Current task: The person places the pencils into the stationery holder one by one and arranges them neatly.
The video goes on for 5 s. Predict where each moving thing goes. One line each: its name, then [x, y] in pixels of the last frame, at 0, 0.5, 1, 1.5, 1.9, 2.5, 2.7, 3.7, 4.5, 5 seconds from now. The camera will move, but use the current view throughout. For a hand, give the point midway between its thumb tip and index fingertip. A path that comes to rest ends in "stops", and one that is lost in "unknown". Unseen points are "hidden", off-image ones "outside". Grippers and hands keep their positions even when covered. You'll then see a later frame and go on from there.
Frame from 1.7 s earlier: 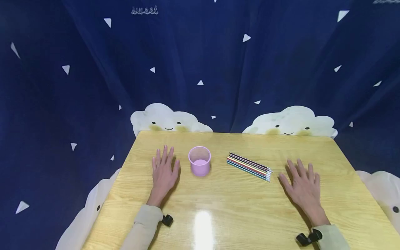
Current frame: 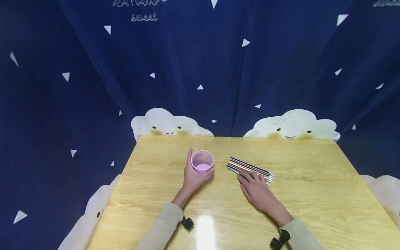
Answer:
teal striped pencil: [246, 176] [247, 176] [241, 178] [240, 180] [242, 181] [242, 181] [241, 181] [237, 173] [230, 157] [224, 143]
left hand: [204, 159] [208, 162] stops
right hand: [240, 181] [238, 179] [236, 182] [239, 181] [238, 182] [238, 182] [238, 181] [239, 177] [231, 154] [224, 142]

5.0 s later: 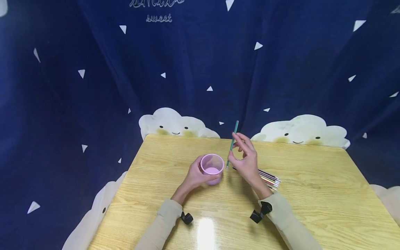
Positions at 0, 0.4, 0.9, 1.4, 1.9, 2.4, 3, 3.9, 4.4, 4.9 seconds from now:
teal striped pencil: [232, 145] [225, 145] [220, 150] [216, 156] stops
black striped pencil: [271, 187] [271, 187] [271, 187] [271, 187] [271, 187] [271, 187] [271, 187] [245, 174] [246, 175] [248, 178]
right hand: [233, 144] [226, 145] [221, 148] [217, 154] [214, 155] [214, 156] [224, 155] [244, 175] [244, 178] [243, 179]

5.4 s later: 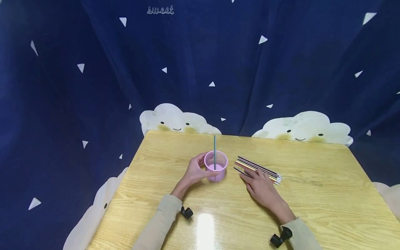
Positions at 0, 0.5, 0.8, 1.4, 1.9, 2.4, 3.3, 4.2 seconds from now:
black striped pencil: [248, 176] [248, 178] [248, 178] [248, 179] [244, 174] [243, 165] [236, 150] [225, 145]
right hand: [244, 178] [244, 179] [245, 178] [245, 178] [243, 174] [242, 161] [238, 145] [227, 142]

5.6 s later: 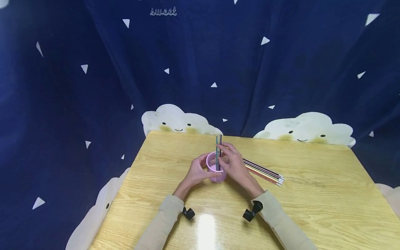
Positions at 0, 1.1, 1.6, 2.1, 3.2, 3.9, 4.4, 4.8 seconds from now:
red striped pencil: [259, 175] [259, 175] [259, 175] [259, 175] [251, 174] [251, 176] [252, 177] [249, 172]
right hand: [219, 152] [219, 152] [231, 153] [244, 168] [245, 175] [246, 176] [246, 177] [245, 173]

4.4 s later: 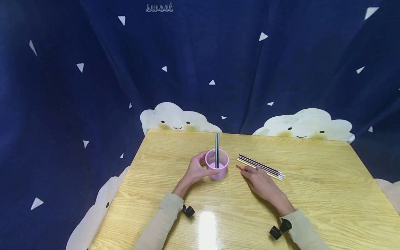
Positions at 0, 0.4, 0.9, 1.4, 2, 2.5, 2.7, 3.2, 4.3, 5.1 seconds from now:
red striped pencil: [249, 175] [246, 171] [245, 164] [241, 149] [234, 139] [226, 145] [224, 148] [221, 151] stops
right hand: [246, 175] [245, 170] [244, 158] [243, 143] [236, 136] [228, 142] [225, 145] [222, 148] [221, 149] [230, 152]

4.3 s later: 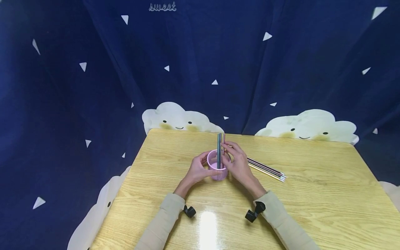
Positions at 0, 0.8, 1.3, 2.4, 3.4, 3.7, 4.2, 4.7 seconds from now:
yellow pencil: [261, 171] [261, 171] [261, 171] [258, 171] [257, 179] [257, 179] [259, 175] [255, 169]
right hand: [223, 150] [232, 153] [247, 169] [250, 174] [248, 178] [248, 179] [247, 168] [246, 153]

